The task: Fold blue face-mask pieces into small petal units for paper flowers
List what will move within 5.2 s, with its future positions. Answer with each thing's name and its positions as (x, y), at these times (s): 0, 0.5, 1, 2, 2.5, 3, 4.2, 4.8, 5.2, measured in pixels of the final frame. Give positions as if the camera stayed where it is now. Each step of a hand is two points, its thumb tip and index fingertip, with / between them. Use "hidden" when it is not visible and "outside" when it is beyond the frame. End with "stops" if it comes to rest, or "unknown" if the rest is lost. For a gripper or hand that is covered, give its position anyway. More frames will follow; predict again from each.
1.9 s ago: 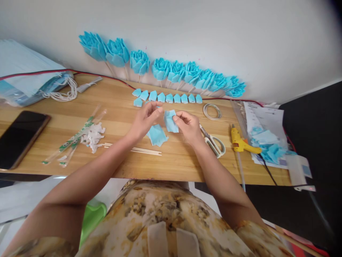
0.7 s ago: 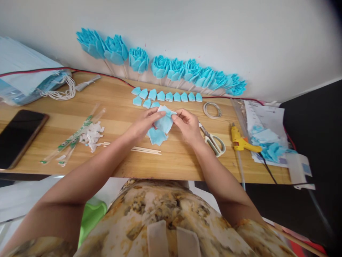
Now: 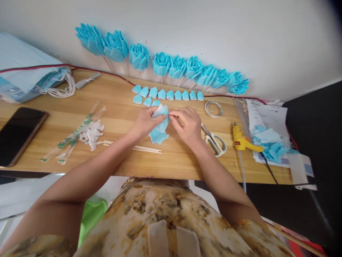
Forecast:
blue and white face-mask piece: (162, 117) (162, 116) (162, 117) (163, 118) (163, 118) (165, 120) (166, 119) (170, 115) (168, 118)
right hand: (170, 116)/(168, 116) (169, 118)/(167, 120) (171, 119)/(168, 123) (169, 119)/(168, 123) (172, 116)/(171, 121) (174, 113)/(172, 117) (178, 108)/(171, 111) (174, 111)/(174, 115) (172, 113)/(170, 119)

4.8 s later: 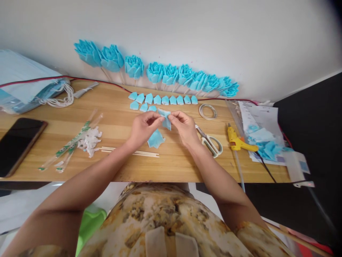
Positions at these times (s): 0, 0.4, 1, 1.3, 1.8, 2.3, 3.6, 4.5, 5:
blue and white face-mask piece: (165, 119) (163, 122) (164, 118) (164, 119) (163, 118) (159, 118) (162, 125) stops
left hand: (163, 117)/(159, 122) (163, 120)/(161, 123) (164, 123)/(161, 128) (164, 122)/(162, 128) (161, 120)/(161, 124) (158, 116)/(155, 119) (162, 121)/(160, 119) (160, 122)/(160, 123) (161, 121)/(163, 121)
right hand: (168, 116)/(169, 119) (167, 117)/(165, 123) (167, 118)/(167, 123) (167, 117)/(167, 123) (168, 116)/(164, 122) (167, 117)/(162, 120) (163, 122)/(164, 125) (166, 121)/(165, 126) (167, 121)/(164, 125)

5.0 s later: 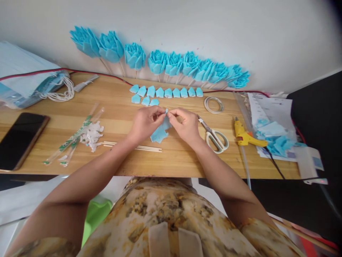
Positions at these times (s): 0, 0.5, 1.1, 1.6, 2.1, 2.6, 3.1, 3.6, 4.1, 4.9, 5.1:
blue and white face-mask piece: (166, 120) (165, 123) (167, 119) (169, 118) (170, 113) (170, 114) (171, 113) (172, 112) (172, 113) (167, 114) (168, 116)
left hand: (164, 115)/(166, 115) (162, 115)/(163, 118) (162, 108)/(162, 114) (164, 112)/(163, 116) (119, 81)/(118, 89) (83, 120)/(78, 126) (80, 121)/(83, 119) (174, 113)/(169, 114) (170, 111)/(166, 115) (162, 110)/(160, 114) (165, 111)/(161, 115)
right hand: (170, 114)/(167, 119) (169, 115)/(166, 120) (175, 107)/(168, 115) (166, 116)/(165, 114) (173, 109)/(171, 109) (171, 110)/(170, 109) (172, 108)/(171, 107) (176, 108)/(172, 105) (177, 105)/(175, 109) (178, 106)/(171, 113) (178, 105)/(173, 114)

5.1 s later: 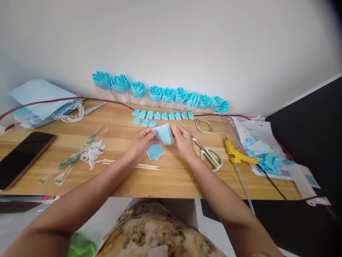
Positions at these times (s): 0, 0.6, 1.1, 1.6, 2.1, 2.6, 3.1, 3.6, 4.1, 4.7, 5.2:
left hand: (161, 130)/(158, 134) (160, 130)/(157, 132) (152, 126)/(152, 126) (159, 133)/(158, 123) (161, 136)/(160, 123) (156, 126)/(160, 126) (160, 134)/(158, 137) (163, 134)/(159, 137) (163, 138)/(160, 143) (167, 139)/(165, 138) (162, 136)/(160, 138)
right hand: (172, 125)/(169, 133) (172, 124)/(165, 132) (167, 128)/(168, 130) (179, 121)/(168, 121) (168, 128)/(167, 132) (172, 125)/(172, 129) (168, 130)/(168, 118) (169, 130)/(166, 128) (170, 128)/(169, 132) (168, 130)/(168, 134) (168, 129)/(166, 132)

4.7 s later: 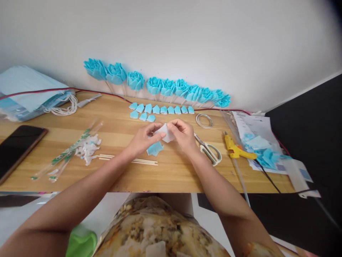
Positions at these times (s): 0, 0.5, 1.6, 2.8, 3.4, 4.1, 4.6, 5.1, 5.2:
blue and white face-mask piece: (166, 133) (160, 130) (153, 124) (157, 121) (156, 122) (160, 120) (158, 123) (161, 128) (159, 125)
left hand: (167, 134)/(165, 133) (161, 131)/(159, 133) (154, 122)/(155, 124) (161, 128)/(160, 118) (156, 128)/(155, 120) (156, 122)/(156, 115) (158, 125)/(156, 131) (155, 126)/(161, 125) (155, 125)/(159, 127)
right hand: (167, 124)/(167, 129) (168, 123)/(166, 127) (171, 122)/(167, 113) (166, 125)/(166, 127) (162, 128)/(163, 111) (163, 127)/(162, 116) (162, 129)/(161, 116) (168, 130)/(167, 132) (169, 129)/(167, 124)

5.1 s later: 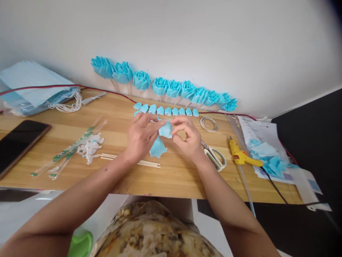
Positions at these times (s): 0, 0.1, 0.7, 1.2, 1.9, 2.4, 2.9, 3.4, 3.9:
blue and white face-mask piece: (166, 129) (164, 126) (173, 136) (169, 137) (161, 125) (164, 123) (163, 122) (167, 125) (168, 128)
left hand: (160, 127)/(166, 127) (160, 126)/(164, 129) (169, 142)/(160, 149) (170, 136)/(164, 141) (163, 126)/(162, 129) (165, 128)/(161, 135) (167, 130)/(162, 134) (163, 127)/(162, 131) (166, 132)/(164, 136)
right hand: (174, 132)/(172, 134) (174, 131)/(173, 126) (168, 131)/(167, 118) (169, 130)/(166, 117) (169, 133)/(161, 134) (168, 129)/(169, 129) (168, 128)/(169, 118) (165, 131)/(167, 131) (167, 130)/(168, 120)

